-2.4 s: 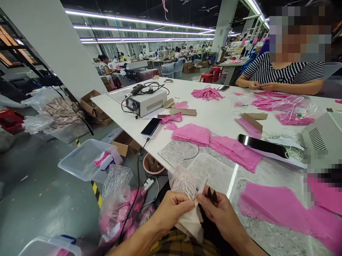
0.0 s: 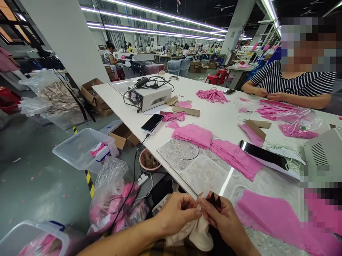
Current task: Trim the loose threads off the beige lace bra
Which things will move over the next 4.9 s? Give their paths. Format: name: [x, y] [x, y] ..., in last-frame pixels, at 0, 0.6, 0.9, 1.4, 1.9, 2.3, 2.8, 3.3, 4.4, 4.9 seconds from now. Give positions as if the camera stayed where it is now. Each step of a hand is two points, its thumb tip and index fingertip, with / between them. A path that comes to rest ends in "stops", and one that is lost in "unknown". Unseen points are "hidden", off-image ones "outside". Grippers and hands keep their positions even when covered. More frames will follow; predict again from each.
beige lace bra: [192, 230] [195, 228] [190, 224] [189, 226] [191, 228] [192, 228] [193, 225] [194, 224] [189, 220] [190, 222]
black thread snips with red handles: [215, 203] [215, 198] [217, 203] [205, 218] [206, 217] [206, 216] [211, 196] [209, 195] [201, 210] [201, 206]
left hand: [204, 213]/[199, 216] [197, 216]/[198, 220] [191, 209]/[196, 212] [190, 209]/[196, 213] [193, 211]/[198, 216] [195, 213]/[196, 218] [198, 212]/[197, 216] [194, 207]/[197, 214] [189, 203]/[191, 208] [191, 205]/[193, 211]
right hand: [200, 198]/[202, 208] [199, 192]/[205, 207] [216, 202]/[206, 209] [201, 221]/[195, 224] [202, 217]/[202, 230] [202, 214]/[203, 230] [204, 197]/[211, 213] [198, 196]/[207, 207] [203, 212]/[200, 231] [202, 203]/[201, 224]

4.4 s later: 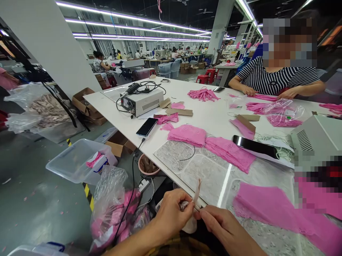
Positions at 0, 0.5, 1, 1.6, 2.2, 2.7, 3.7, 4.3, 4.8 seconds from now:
beige lace bra: [190, 220] [192, 223] [193, 221] [194, 221] [194, 220] [196, 223] [196, 220] [199, 218] [198, 224]
black thread snips with red handles: [200, 208] [200, 205] [208, 198] [217, 187] [216, 196] [206, 208] [202, 198] [218, 186] [217, 187]
left hand: [189, 203]/[191, 208] [191, 205]/[194, 210] [195, 204]/[197, 208] [196, 203]/[195, 210] [195, 201]/[196, 207] [197, 204]/[203, 210] [197, 199]/[201, 209] [200, 199]/[200, 205] [204, 204]/[199, 210]
right hand: [202, 210]/[202, 230] [201, 202]/[202, 223] [207, 190]/[204, 209] [203, 187]/[214, 199] [213, 187]/[211, 204] [206, 207]/[213, 228] [201, 197]/[205, 215] [203, 189]/[215, 199] [203, 191]/[214, 199]

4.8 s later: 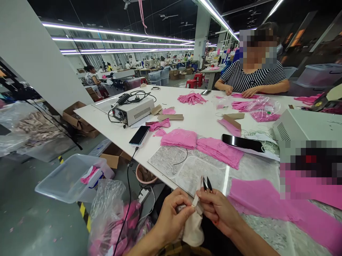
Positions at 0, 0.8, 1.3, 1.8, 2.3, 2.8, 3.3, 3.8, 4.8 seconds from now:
black thread snips with red handles: [207, 187] [206, 216] [201, 215] [201, 209] [209, 199] [211, 195] [206, 200] [206, 221] [205, 219]
left hand: [196, 206]/[193, 213] [188, 209]/[194, 215] [190, 212]/[196, 218] [193, 211]/[196, 216] [195, 212]/[196, 216] [197, 211]/[193, 218] [196, 213]/[194, 218] [193, 210]/[193, 215] [192, 211]/[196, 217]
right hand: [194, 193]/[206, 200] [205, 206]/[202, 227] [198, 209]/[204, 232] [196, 204]/[200, 227] [200, 201]/[209, 215] [195, 199]/[208, 209] [194, 205]/[199, 210] [204, 212]/[204, 237] [205, 208]/[202, 234]

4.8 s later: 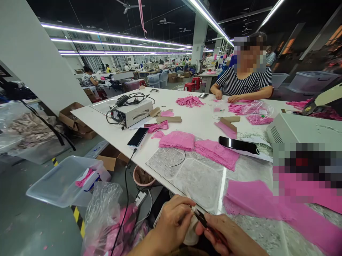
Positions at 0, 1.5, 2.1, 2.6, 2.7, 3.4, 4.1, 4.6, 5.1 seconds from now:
black thread snips with red handles: [203, 220] [203, 209] [202, 202] [206, 200] [208, 199] [203, 197] [196, 214] [199, 211] [199, 211]
right hand: [202, 209]/[200, 235] [204, 204]/[200, 222] [191, 203]/[202, 213] [192, 200]/[201, 211] [192, 199]/[201, 210] [198, 195]/[200, 207] [198, 210]/[199, 233] [199, 209]/[203, 232] [200, 207]/[202, 230]

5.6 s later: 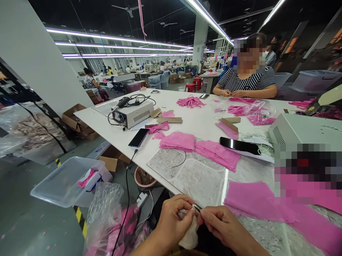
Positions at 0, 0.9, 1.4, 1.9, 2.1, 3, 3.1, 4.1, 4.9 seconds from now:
beige lace bra: [190, 233] [183, 243] [185, 246] [187, 237] [187, 238] [188, 240] [188, 241] [189, 237] [192, 230]
black thread snips with red handles: [198, 209] [203, 205] [203, 204] [214, 211] [197, 214] [195, 213] [196, 213] [209, 195] [212, 209]
left hand: [191, 211]/[194, 215] [191, 219]/[189, 229] [193, 219]/[191, 229] [188, 212]/[189, 219] [188, 213]/[191, 219] [190, 213]/[193, 218] [191, 214]/[193, 219] [192, 212]/[187, 217] [185, 214]/[189, 217]
right hand: [198, 207]/[201, 228] [190, 208]/[198, 218] [190, 207]/[196, 215] [208, 196]/[201, 215] [201, 212]/[198, 233] [195, 209]/[196, 231] [195, 208]/[196, 228] [196, 199]/[201, 208] [198, 214]/[201, 221]

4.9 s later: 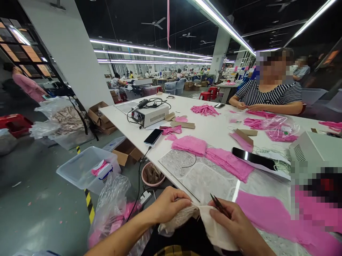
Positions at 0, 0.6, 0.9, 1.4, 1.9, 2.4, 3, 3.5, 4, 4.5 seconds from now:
beige lace bra: [198, 219] [198, 219] [189, 224] [186, 226] [191, 224] [190, 223] [193, 223] [195, 221] [206, 218] [187, 211]
black thread snips with red handles: [219, 206] [221, 197] [222, 201] [224, 208] [214, 213] [214, 211] [212, 206] [225, 207] [223, 199] [235, 195]
left hand: [193, 204]/[195, 209] [199, 201]/[197, 203] [201, 197]/[198, 203] [205, 203]/[201, 207] [211, 200]/[207, 213] [211, 201]/[208, 215] [213, 202]/[213, 219] [210, 204]/[206, 213] [210, 218]/[212, 215] [195, 200]/[198, 202]
right hand: [205, 207]/[206, 215] [211, 201]/[213, 205] unknown

